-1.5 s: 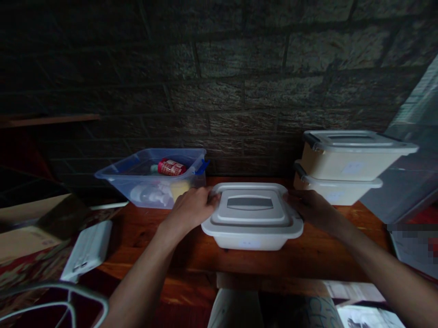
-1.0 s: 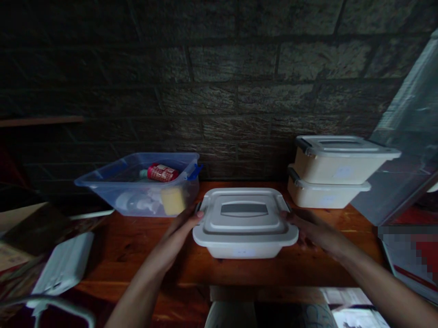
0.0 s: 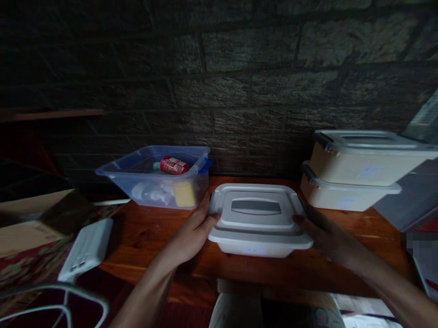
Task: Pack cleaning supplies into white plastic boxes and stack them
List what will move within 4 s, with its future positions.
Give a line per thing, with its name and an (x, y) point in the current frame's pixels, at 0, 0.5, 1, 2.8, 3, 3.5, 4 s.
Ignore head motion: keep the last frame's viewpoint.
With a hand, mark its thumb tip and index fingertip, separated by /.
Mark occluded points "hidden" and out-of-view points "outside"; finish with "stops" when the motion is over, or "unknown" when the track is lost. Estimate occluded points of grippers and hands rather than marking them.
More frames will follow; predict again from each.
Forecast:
white plastic box with latched grey lid: (257, 221) (255, 220) (255, 219) (256, 223) (257, 223) (264, 225) (313, 230)
left hand: (218, 213)/(213, 196) (217, 211)/(208, 194) (217, 211)/(213, 192) (217, 210)/(220, 190) (216, 209)/(216, 191) (222, 213)/(216, 194) (269, 215)/(263, 193)
right hand: (296, 215)/(291, 213) (296, 213)/(295, 214) (298, 215)/(293, 205) (297, 217)/(293, 199) (298, 215)/(295, 198) (305, 215)/(297, 198) (359, 222)/(344, 214)

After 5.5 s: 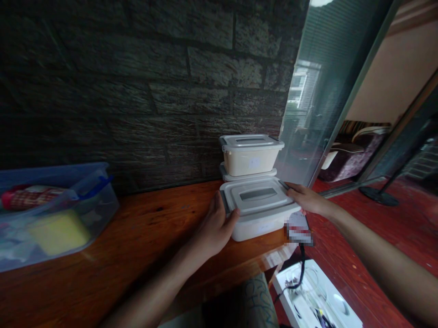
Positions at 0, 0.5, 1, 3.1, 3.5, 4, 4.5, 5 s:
white plastic box with grey clips: (250, 158) (250, 158) (250, 157) (160, 219) (154, 223) (146, 221) stops
light grey box lid with handle: (251, 142) (251, 142) (251, 140) (160, 193) (156, 197) (150, 198) (152, 198) (153, 202)
left hand: (238, 209)/(222, 190) (225, 197)/(214, 185) (222, 142)/(222, 146) unknown
right hand: (285, 192)/(279, 186) (288, 180)/(284, 179) (277, 137)/(278, 141) (202, 178)/(194, 178) (198, 182)/(188, 183) (195, 185)/(192, 181) (188, 189)/(189, 185) (187, 190)/(189, 187)

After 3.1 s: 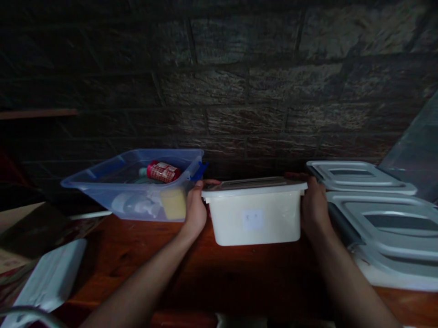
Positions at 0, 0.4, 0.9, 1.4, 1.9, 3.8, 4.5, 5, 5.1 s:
white plastic box with grey clips: (255, 214) (251, 216) (247, 213) (246, 212) (246, 216) (241, 249) stops
light grey box lid with handle: (254, 185) (250, 189) (246, 188) (246, 189) (246, 193) (239, 221) (239, 215) (367, 133) (407, 132)
right hand: (304, 177)/(287, 175) (297, 180)/(282, 179) (290, 183)/(282, 177) (282, 186)/(278, 181) (282, 187)/(278, 183) (306, 228)/(293, 208) (310, 234)/(298, 208) outside outside

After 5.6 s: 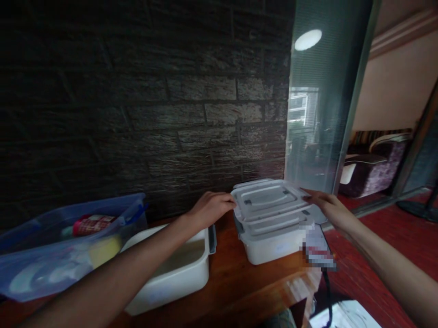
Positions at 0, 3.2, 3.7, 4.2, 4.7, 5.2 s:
light grey box lid with handle: (269, 200) hidden hidden hidden hidden (241, 204)
teal cleaning cloth: hidden hidden (72, 245) (75, 238) (59, 210) (77, 189)

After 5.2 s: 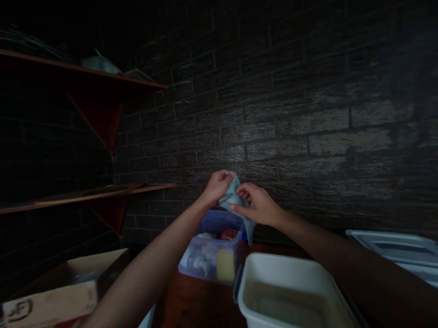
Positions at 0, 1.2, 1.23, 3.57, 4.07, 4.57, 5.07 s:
teal cleaning cloth: (237, 200) (281, 239) (282, 238) (278, 223) stops
left hand: (236, 174)/(232, 180) (243, 192)/(243, 186) (243, 192)/(243, 185) (241, 192)/(241, 201) stops
right hand: (234, 208)/(238, 195) (311, 183)/(310, 192) (312, 184)/(311, 192) unknown

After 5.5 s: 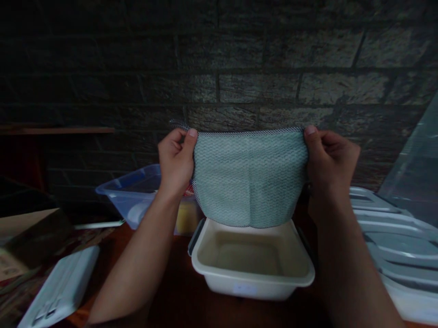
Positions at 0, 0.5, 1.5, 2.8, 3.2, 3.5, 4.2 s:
teal cleaning cloth: (249, 178) (255, 180) (250, 175) (255, 176) (258, 182) (277, 219) (254, 222)
left hand: (196, 131)/(198, 144) (201, 131)/(202, 146) (198, 133)/(197, 140) (196, 129)/(199, 143) (207, 138)/(208, 148) (222, 154)/(216, 152) (248, 162)/(252, 170)
right hand: (310, 129)/(301, 144) (312, 135)/(308, 151) (311, 127)/(301, 149) unknown

